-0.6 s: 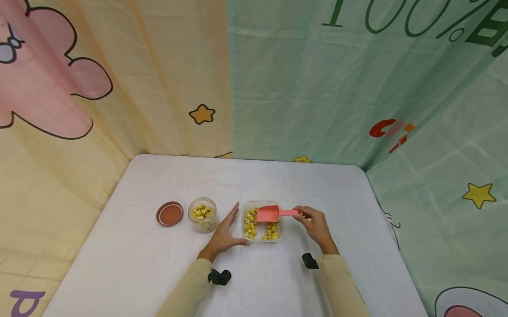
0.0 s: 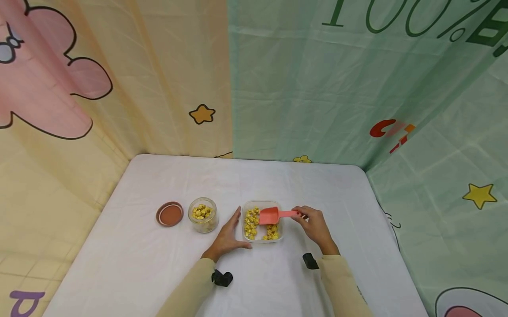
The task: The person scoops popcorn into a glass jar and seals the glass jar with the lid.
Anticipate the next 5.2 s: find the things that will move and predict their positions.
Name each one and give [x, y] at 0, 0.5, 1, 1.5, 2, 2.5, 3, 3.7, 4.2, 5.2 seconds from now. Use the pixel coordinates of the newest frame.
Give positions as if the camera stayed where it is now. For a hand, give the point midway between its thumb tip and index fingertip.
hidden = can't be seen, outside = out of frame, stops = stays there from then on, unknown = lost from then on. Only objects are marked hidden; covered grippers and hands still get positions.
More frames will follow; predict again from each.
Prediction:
pink plastic scoop: [275, 215] [274, 217] [271, 217] [269, 219] [266, 220] [265, 218] [265, 218] [267, 218] [271, 215] [271, 206]
scoopful of yellow popcorn: hidden hidden hidden hidden hidden hidden [250, 219] [252, 218] [254, 214] [255, 205]
left hand: [244, 228] [247, 228] [247, 228] [247, 227] [247, 227] [247, 227] [247, 227] [247, 227] [247, 228] [240, 218]
right hand: [289, 216] [287, 218] [284, 219] [282, 220] [278, 222] [278, 219] [279, 217] [284, 220] [287, 217] [289, 208]

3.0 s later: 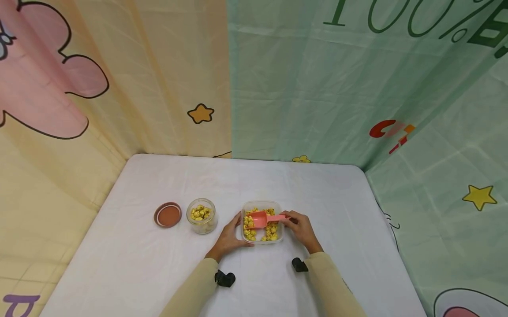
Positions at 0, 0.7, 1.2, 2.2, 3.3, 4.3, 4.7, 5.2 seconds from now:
pink plastic scoop: [264, 219] [267, 219] [270, 216] [271, 207] [261, 195] [243, 196] [237, 197] [230, 200]
scoopful of yellow popcorn: [249, 220] [251, 219] [254, 215] [255, 206] [246, 194] [227, 196] [222, 199] [215, 203]
left hand: [247, 228] [247, 228] [246, 229] [240, 219] [225, 192] [199, 205] [200, 210] [199, 212]
right hand: [279, 218] [283, 221] [287, 218] [289, 209] [280, 197] [262, 196] [256, 197] [248, 199]

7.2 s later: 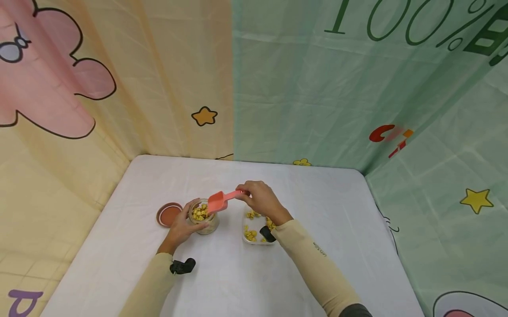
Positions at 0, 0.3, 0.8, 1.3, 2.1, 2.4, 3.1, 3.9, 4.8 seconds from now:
pink plastic scoop: [223, 200] [223, 200] [228, 201] [237, 202] [250, 210] [254, 213] [262, 216] [265, 222] [264, 222]
right hand: [233, 198] [235, 199] [242, 200] [254, 202] [268, 210] [271, 213] [280, 217] stops

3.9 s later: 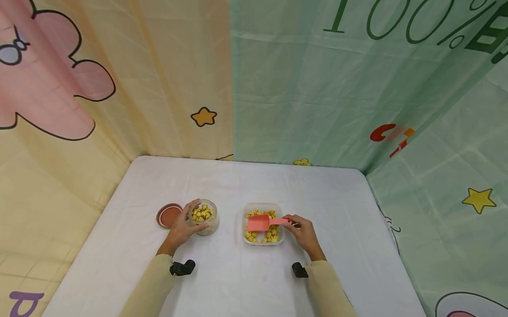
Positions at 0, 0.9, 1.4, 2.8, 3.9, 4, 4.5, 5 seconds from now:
right hand: [281, 222] [280, 221] [281, 215] [217, 212] [207, 212] stops

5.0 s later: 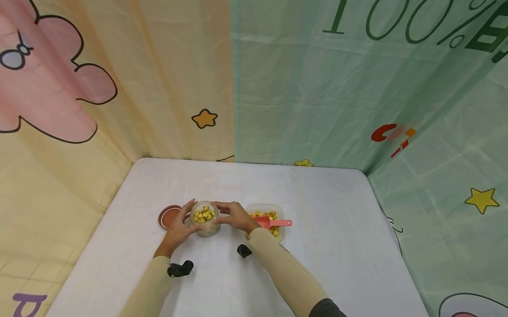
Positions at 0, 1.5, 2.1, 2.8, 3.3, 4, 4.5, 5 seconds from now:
round brown jar lid: [171, 217] [171, 217] [172, 218] [173, 217] [174, 216] [175, 210] [177, 208] [184, 208]
left hand: [196, 213] [163, 224] [164, 224] [165, 224] [167, 220] [169, 212] [173, 210] [182, 209]

